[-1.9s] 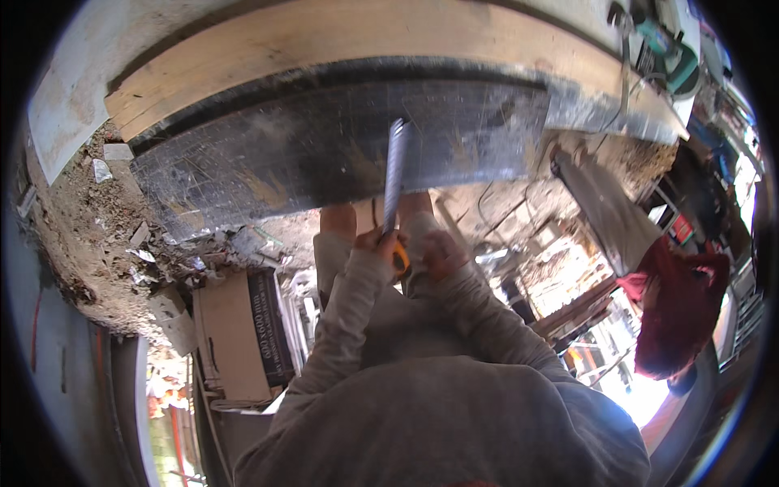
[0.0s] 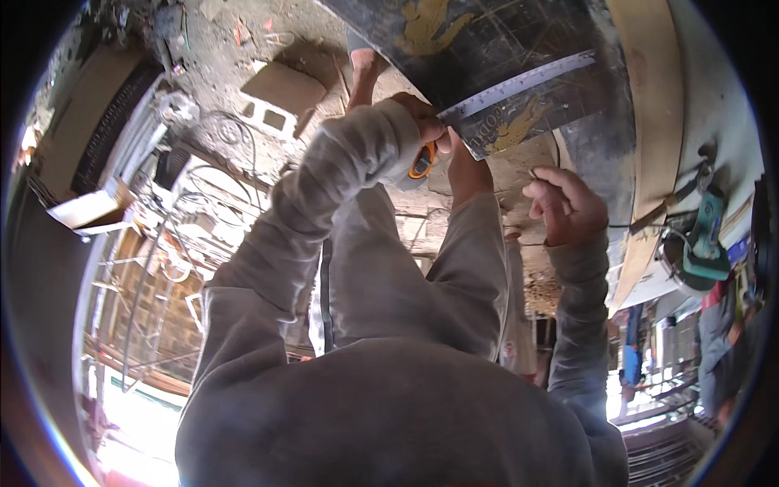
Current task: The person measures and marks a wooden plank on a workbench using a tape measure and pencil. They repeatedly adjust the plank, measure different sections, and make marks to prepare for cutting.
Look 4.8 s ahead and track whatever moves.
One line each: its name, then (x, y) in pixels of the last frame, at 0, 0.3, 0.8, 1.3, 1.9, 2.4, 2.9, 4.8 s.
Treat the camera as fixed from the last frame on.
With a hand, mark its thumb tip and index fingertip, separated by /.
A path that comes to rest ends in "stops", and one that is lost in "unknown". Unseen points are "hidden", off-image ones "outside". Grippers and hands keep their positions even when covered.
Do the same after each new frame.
orange and grey tape measure: (417, 163) (423, 157) (425, 160) (428, 168) (433, 173) (434, 173) hidden (526, 176)
small metal nail: (533, 174) (535, 148) (536, 103) (526, 98) (525, 96) (523, 94) (526, 95) hidden
left hand: (429, 158)/(442, 139) (450, 132)/(448, 137) (443, 139)/(440, 138) (446, 124)/(434, 141) (448, 118)/(432, 138) (448, 119)/(434, 138) (440, 117)/(434, 130) (519, 126)/(508, 115)
right hand: (541, 187)/(537, 175) (556, 130)/(556, 125) (544, 113)/(543, 110) (534, 108)/(535, 110) (532, 107)/(535, 108) (528, 104)/(534, 107) (527, 104)/(534, 115) (609, 16)/(606, 11)

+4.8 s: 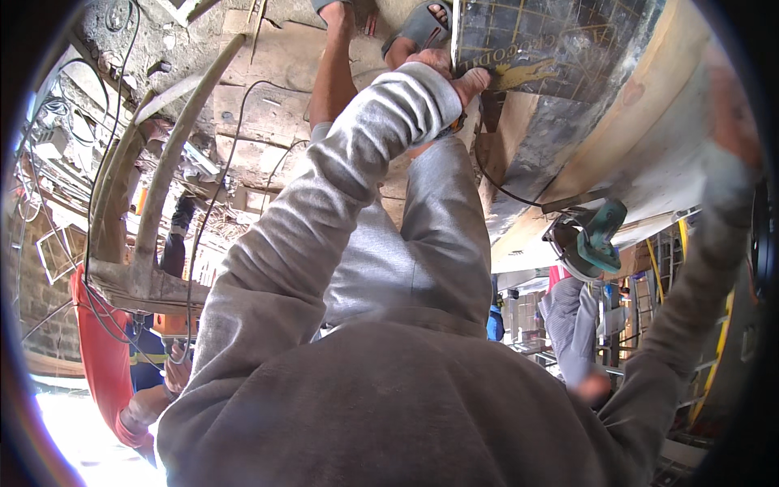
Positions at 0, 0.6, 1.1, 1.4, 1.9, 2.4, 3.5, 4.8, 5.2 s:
orange and grey tape measure: (454, 125) (448, 119) (449, 115) (449, 115) (455, 111) (450, 112) (450, 113) (447, 114) (404, 135)
small metal nail: hidden (534, 50) (535, 58) (523, 55) (533, 42) (525, 40) (524, 44) (522, 38) hidden
left hand: (469, 72)/(454, 59) (487, 82)/(468, 70) (480, 77)/(465, 71) (478, 77)/(464, 73) (475, 78)/(460, 59) (480, 77)/(460, 67) (491, 82)/(474, 62) (479, 79)/(464, 64) (436, 103)/(413, 99)
right hand: (657, 44)/(648, 37) (543, 61)/(540, 55) (540, 70)/(536, 63) (535, 66)/(536, 63) (536, 55)/(537, 57) (532, 53)/(533, 58) (528, 57)/(530, 62) (530, 44)/(535, 60) (592, 179)/(583, 172)

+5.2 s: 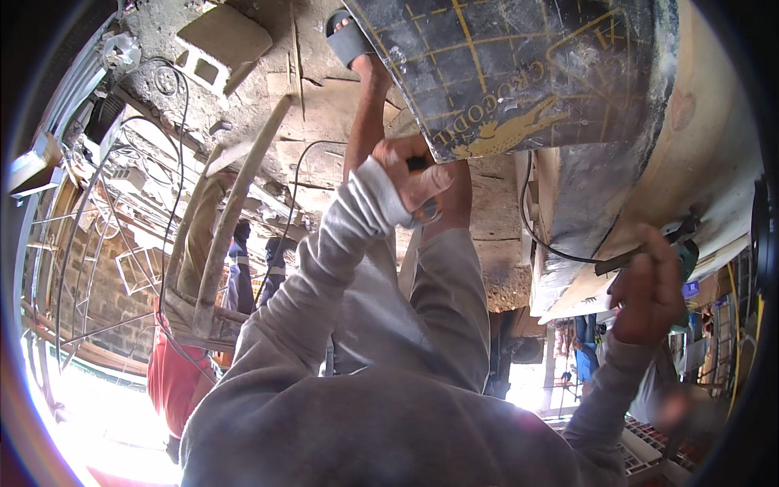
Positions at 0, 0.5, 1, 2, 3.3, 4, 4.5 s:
orange and grey tape measure: (425, 211) (390, 254) (390, 248) (256, 192) hidden hidden hidden
long light wooden plank: (688, 110) (688, 110) (688, 110) (688, 110) (702, 139) (699, 117) (699, 112)
left hand: (453, 174)/(438, 166) (397, 219)/(402, 221) (420, 201)/(416, 200) (297, 124)/(307, 126) unknown
right hand: (643, 253)/(635, 243) (487, 288)/(485, 279) (616, 265)/(622, 268) unknown

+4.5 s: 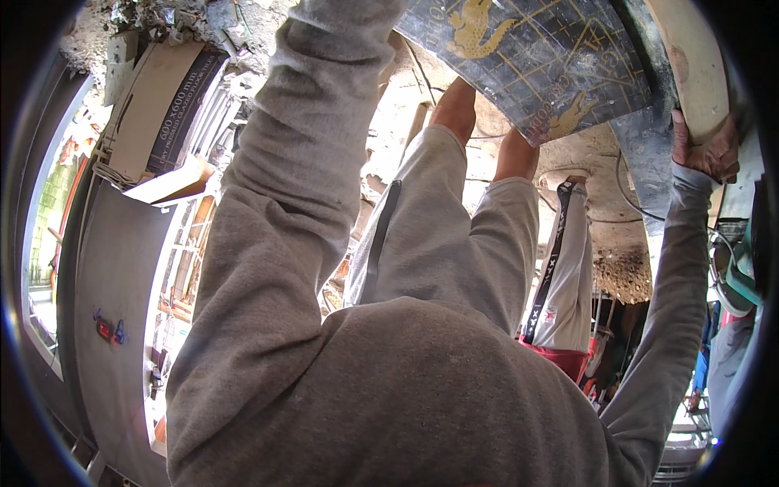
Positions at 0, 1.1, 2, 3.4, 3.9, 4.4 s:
long light wooden plank: (694, 61) (701, 72) (698, 82) (691, 31) hidden hidden
left hand: outside (556, 458)/(589, 403) (468, 253)/(479, 227) (518, 188)/(512, 178) (509, 187)/(505, 176) (488, 173)/(487, 162)

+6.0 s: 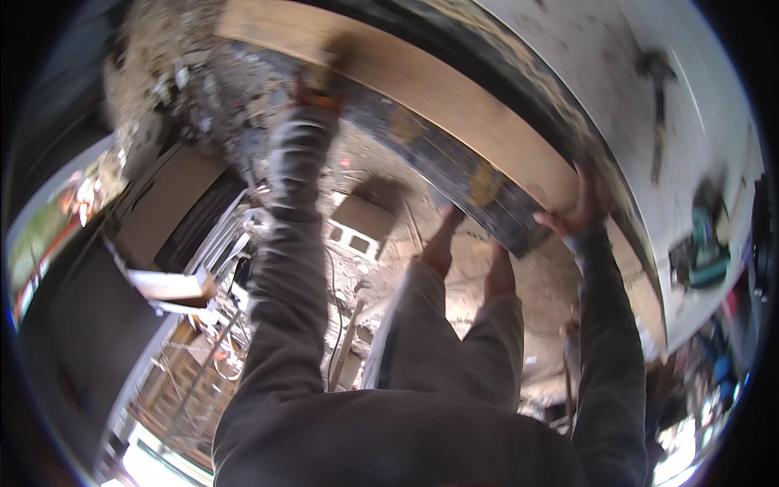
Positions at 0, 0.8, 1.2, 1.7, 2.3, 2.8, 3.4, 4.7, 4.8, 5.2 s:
long light wooden plank: (456, 103) (528, 173) (551, 193) (539, 191) (523, 172) (509, 165) (525, 178) (539, 198) stops
black power cord: (604, 273) (604, 273) (604, 273) (604, 273) (604, 273) (611, 246) (613, 338) (623, 291) stops
left hand: (337, 92)/(315, 68) (437, 130)/(482, 90) (437, 118)/(476, 78) (398, 98)/(437, 55) (325, 44)/(361, 4) (367, 73)/(406, 22) (368, 76)/(412, 29) (298, 28)/outside (302, 28)/outside (304, 30)/(325, 2)
right hand: (541, 214)/(576, 162) (629, 276)/(652, 261) (617, 289)/(642, 264) (613, 285)/(635, 263) (596, 251)/(622, 226) (621, 250)/(609, 239) (616, 328)/(615, 331) (576, 254)/(605, 226) stops

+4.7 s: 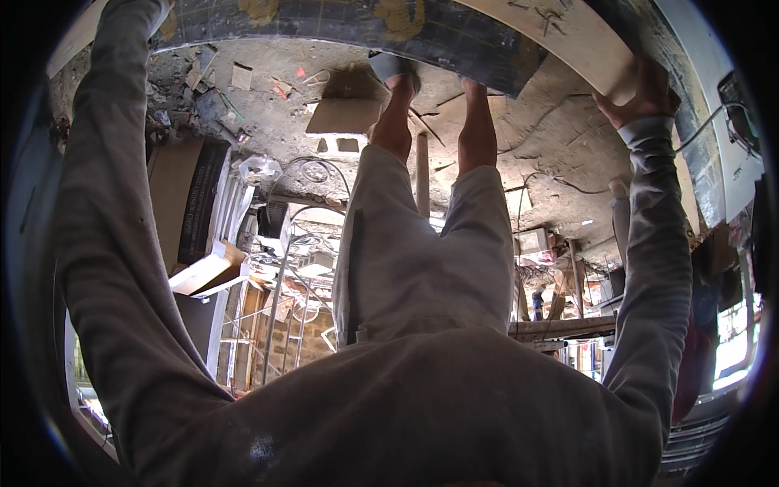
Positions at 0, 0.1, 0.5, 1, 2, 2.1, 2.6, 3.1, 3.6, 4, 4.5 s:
orange and grey tape measure: hidden hidden hidden hidden hidden hidden (455, 215) (442, 198) (423, 175) (427, 180) (424, 203)
long light wooden plank: (523, 15) (523, 16) (530, 16) (543, 26) outside stops
pencil: hidden hidden hidden hidden hidden hidden (440, 185) (373, 157) (390, 140) (400, 147) hidden
left hand: (154, 2)/outside outside outside outside (461, 233)/(461, 222) (465, 236)/(462, 225) (454, 210)/(449, 205) (407, 184)/(404, 175) (422, 179)/(404, 148) (437, 186)/(425, 144) (429, 186)/(432, 196)

